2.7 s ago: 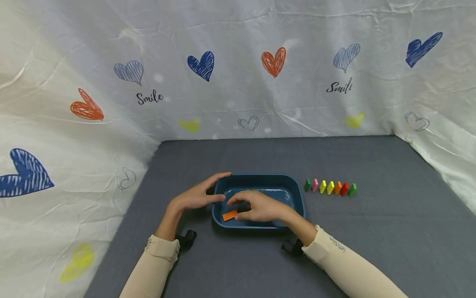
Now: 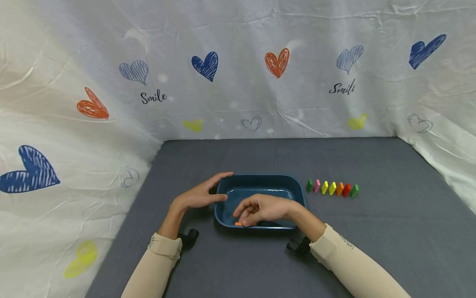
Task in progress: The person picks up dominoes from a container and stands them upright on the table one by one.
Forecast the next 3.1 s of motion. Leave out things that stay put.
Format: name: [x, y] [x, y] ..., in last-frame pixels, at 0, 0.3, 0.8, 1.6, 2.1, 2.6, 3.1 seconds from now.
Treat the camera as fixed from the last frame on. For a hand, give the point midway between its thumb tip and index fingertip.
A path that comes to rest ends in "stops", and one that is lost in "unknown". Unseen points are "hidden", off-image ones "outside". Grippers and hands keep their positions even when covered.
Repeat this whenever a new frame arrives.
orange domino: [240, 223] [244, 223] [255, 215] [359, 178] [369, 187] [363, 190] [363, 191]
right hand: [237, 221] [240, 223] [253, 216] [354, 177] [365, 186] [358, 190] [357, 190]

